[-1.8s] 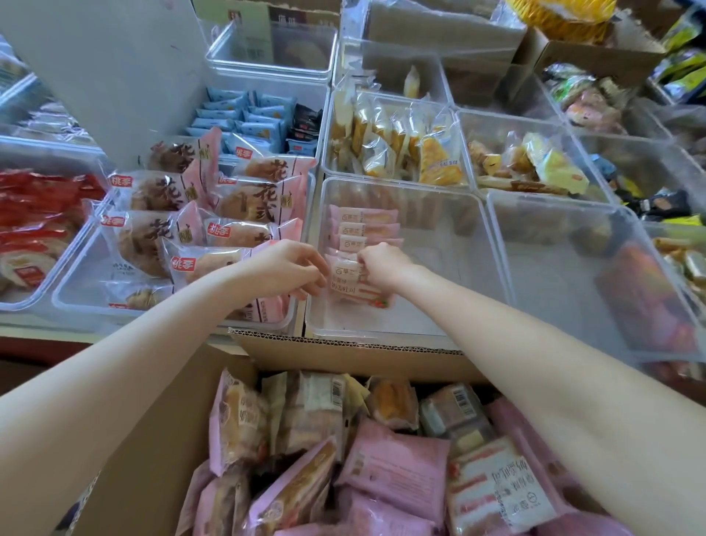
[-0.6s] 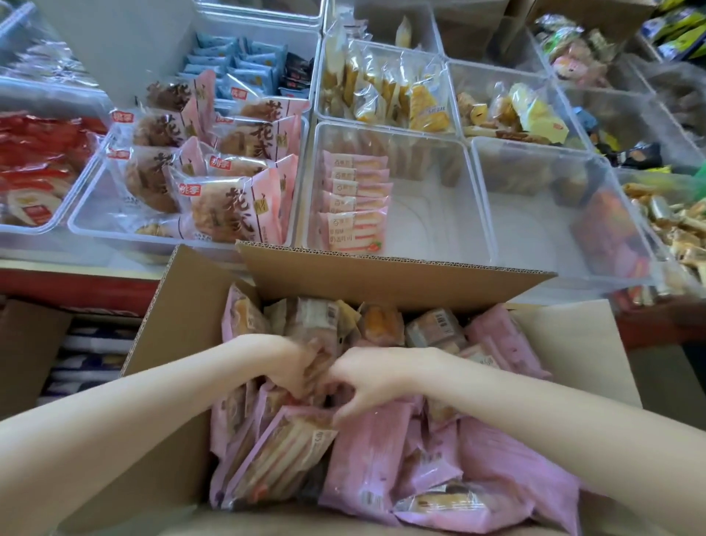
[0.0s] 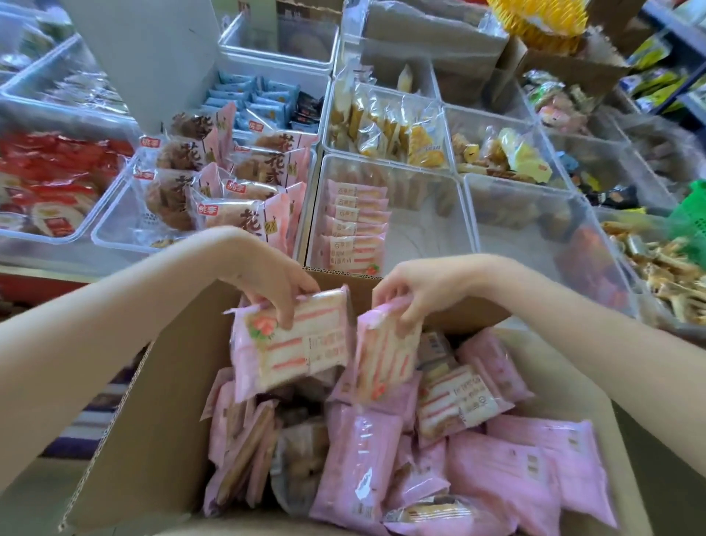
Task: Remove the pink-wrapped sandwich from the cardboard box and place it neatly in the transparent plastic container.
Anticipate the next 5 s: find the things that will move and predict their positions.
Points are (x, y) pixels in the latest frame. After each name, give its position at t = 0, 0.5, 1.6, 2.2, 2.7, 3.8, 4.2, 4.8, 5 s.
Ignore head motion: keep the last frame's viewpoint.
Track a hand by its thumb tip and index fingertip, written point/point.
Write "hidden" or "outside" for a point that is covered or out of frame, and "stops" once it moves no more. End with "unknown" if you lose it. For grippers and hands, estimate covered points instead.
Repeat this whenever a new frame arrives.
pink-wrapped sandwich: (293, 340) (359, 227) (347, 180) (364, 204) (369, 202) (358, 257) stops
pink-wrapped sandwich: (386, 351) (412, 373) (443, 127) (384, 187) (385, 206) (358, 271) stops
pink-wrapped sandwich: (381, 398) (381, 398) (381, 398) (381, 398) (381, 398) (381, 398) (391, 394) (365, 315) (374, 270)
pink-wrapped sandwich: (458, 400) (458, 400) (458, 400) (458, 400) (458, 400) (458, 400) (461, 406) (464, 336) (467, 285)
left hand: (284, 324)/(309, 317) (346, 220)/(352, 214) (332, 183)/(335, 177) (376, 176)/(377, 189) (331, 190)/(331, 195) (385, 334)/(386, 337) (369, 390)/(401, 363) (385, 298)/(371, 306) (388, 251)/(389, 264)
right hand: (396, 334)/(386, 320) (420, 349)/(414, 338) (453, 136)/(492, 76) (386, 154)/(396, 138) (373, 214)/(379, 166) (398, 310)/(387, 314) (457, 411)/(437, 375) (474, 338)/(460, 322) (459, 293)/(442, 268)

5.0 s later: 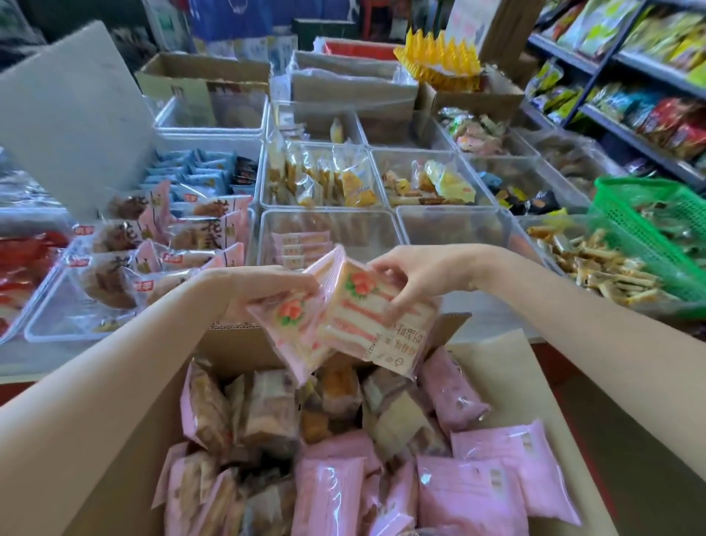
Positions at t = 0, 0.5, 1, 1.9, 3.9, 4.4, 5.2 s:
pink-wrapped sandwich: (298, 317) (319, 331) (311, 221) (357, 232) stops
pink-wrapped sandwich: (376, 317) (344, 310) (312, 202) (356, 247) stops
pink-wrapped sandwich: (518, 462) (518, 462) (518, 462) hidden (399, 388) (346, 366) (343, 230)
pink-wrapped sandwich: (329, 497) (329, 497) hidden hidden (304, 515) (306, 399) (308, 229)
left hand: (315, 296)/(316, 308) (327, 267)/(336, 296) (318, 215)/(328, 220) (300, 286)/(305, 280) (331, 485)/(313, 455) unknown
right hand: (378, 324)/(360, 303) (350, 288)/(310, 278) (315, 208)/(330, 221) (357, 241)/(342, 227) (385, 376)/(401, 366) (347, 363)/(341, 357) (346, 241)/(337, 236)

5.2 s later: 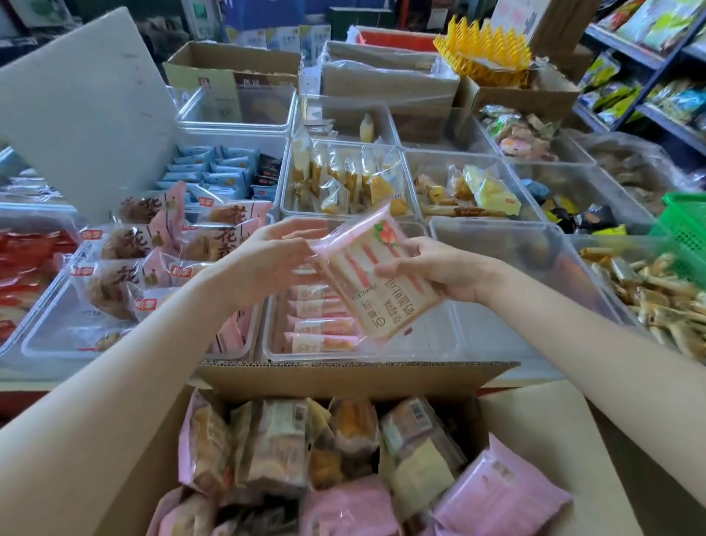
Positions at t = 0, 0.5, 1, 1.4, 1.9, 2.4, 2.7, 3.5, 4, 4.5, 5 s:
pink-wrapped sandwich: (375, 274) (410, 186) (380, 193) (377, 243) (387, 273) stops
pink-wrapped sandwich: (331, 260) (357, 254) (346, 219) (381, 274) (382, 294) (380, 297) (387, 295) stops
pink-wrapped sandwich: (500, 492) (500, 492) (500, 492) (500, 492) (500, 492) (500, 492) (500, 492) (430, 394) (341, 275) (360, 282) (388, 298)
left hand: (322, 250)/(334, 230) (330, 257)/(342, 252) (352, 209)/(355, 218) (376, 272)/(367, 239) (327, 320)/(319, 306) (335, 289)/(340, 282) (349, 305)/(363, 301) (441, 354)/(432, 385) (353, 280)/(349, 277) (366, 274)/(367, 263) (338, 327)/(339, 315)
right hand: (375, 273)/(365, 264) (407, 181)/(412, 180) (348, 199)/(386, 205) (376, 283)/(371, 236) (395, 289)/(382, 260) (396, 287)/(386, 272) (385, 274)/(386, 271) (482, 377)/(461, 364) (418, 234)/(407, 209) (381, 261)/(359, 214) (404, 275)/(392, 274)

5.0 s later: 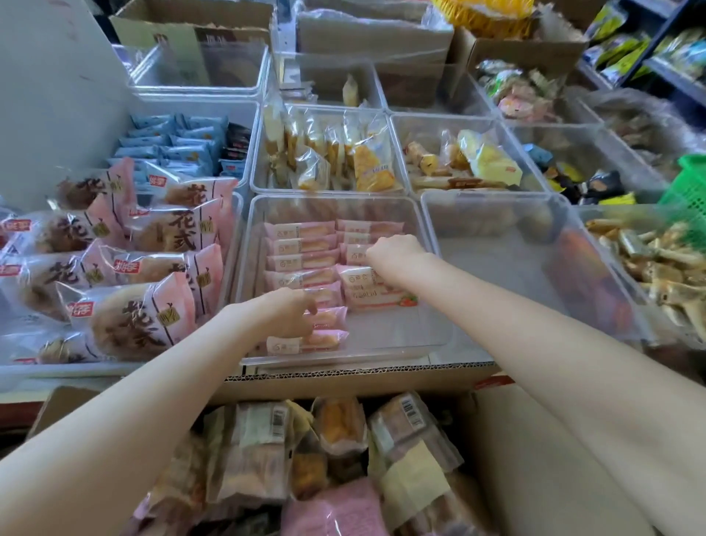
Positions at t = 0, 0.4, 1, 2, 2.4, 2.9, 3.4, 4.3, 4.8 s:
pink-wrapped sandwich: (375, 286) (373, 303) (379, 300) stops
pink-wrapped sandwich: (333, 512) (333, 512) (338, 527) (334, 277) (341, 244) (382, 305) (382, 316) stops
pink-wrapped sandwich: outside outside outside outside outside outside outside (333, 499) (359, 242)
left hand: (317, 323)/(318, 308) (314, 305)/(324, 300) outside/(347, 487) (291, 338)/(327, 303) (331, 264)/(333, 233) (330, 335)/(324, 318) (319, 310)/(340, 312) (339, 494)/(343, 479) (362, 295)/(361, 292)
right hand: (391, 261)/(378, 260) (377, 292)/(375, 282) (387, 507)/(375, 509) (352, 321)/(343, 299) (364, 251)/(364, 143) (401, 297)/(390, 292) (376, 288)/(374, 291) (354, 514)/(351, 479) (378, 272)/(380, 243)

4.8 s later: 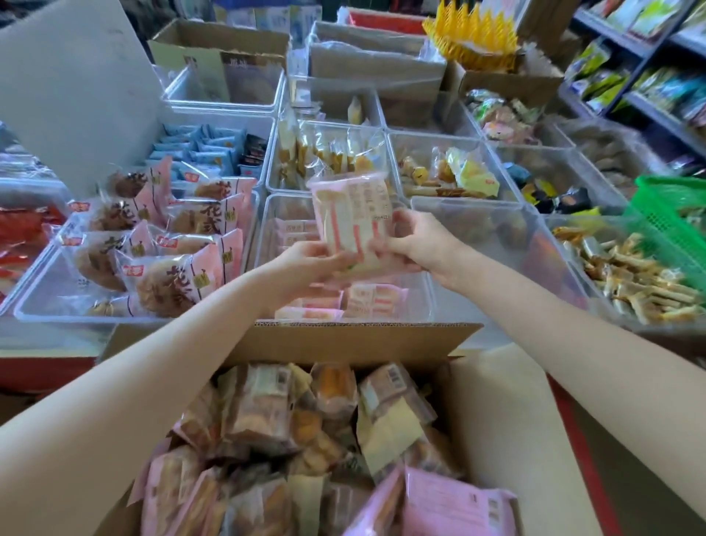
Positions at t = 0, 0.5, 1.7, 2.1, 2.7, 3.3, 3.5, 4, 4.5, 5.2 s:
pink-wrapped sandwich: (355, 225) (376, 288) (372, 301) stops
pink-wrapped sandwich: (458, 505) (458, 505) (439, 514) (386, 426) (318, 253) (353, 193) (342, 202) (378, 298) (368, 313) (371, 313)
pink-wrapped sandwich: (377, 505) (377, 505) (332, 473) stops
left hand: (356, 259)/(356, 260) (294, 310)/(297, 315) (328, 470)/(336, 462) (344, 417)/(334, 444) (305, 245)/(313, 234) (316, 195)/(320, 199) (345, 236)/(343, 222) (318, 272)/(323, 267) (318, 287)/(331, 286) (306, 475)/(315, 448)
right hand: (368, 244)/(372, 224) (387, 271)/(383, 274) (397, 505)/(379, 465) (362, 418)/(351, 403) (392, 226)/(378, 211) (360, 205)/(362, 196) (356, 217)/(378, 190) (392, 288)/(374, 272) (400, 297)/(375, 313) (352, 439)/(334, 430)

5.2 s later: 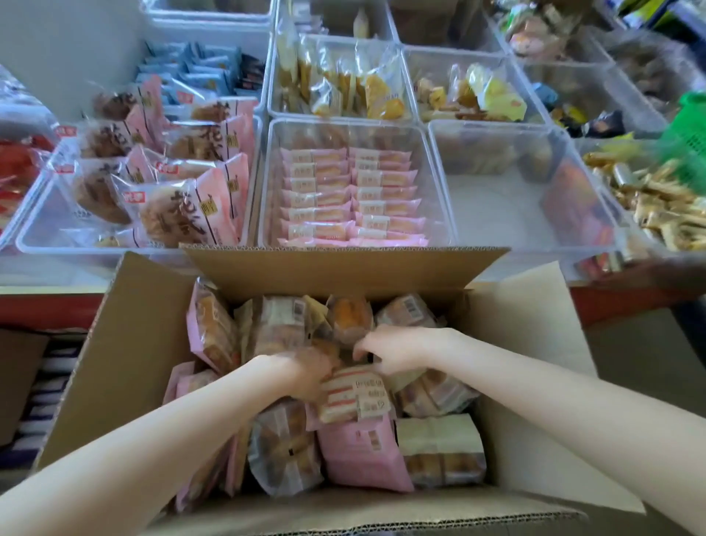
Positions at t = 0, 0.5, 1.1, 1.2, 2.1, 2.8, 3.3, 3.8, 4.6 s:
pink-wrapped sandwich: (349, 395) (361, 384) (320, 142) (318, 145) (300, 135) (287, 140) (287, 140) (287, 140) hidden
pink-wrapped sandwich: (363, 452) (363, 452) (363, 452) (363, 452) (363, 452) (363, 452) (359, 389) (300, 150) (300, 142)
left hand: (328, 398)/(334, 375) (349, 376)/(345, 359) (319, 160)/(320, 163) (322, 172)/(322, 169) (313, 200)/(322, 199) (304, 368)/(310, 371) (316, 396)/(330, 378) (296, 192)/(301, 170) (289, 151)/(286, 128)
right hand: (372, 364)/(353, 358) (368, 367)/(356, 348) (337, 157)/(348, 139) (342, 157)/(343, 142) (310, 104)/(302, 98) (311, 336)/(311, 329) (355, 367)/(339, 363) (328, 134)/(294, 119) (329, 137)/(358, 75)

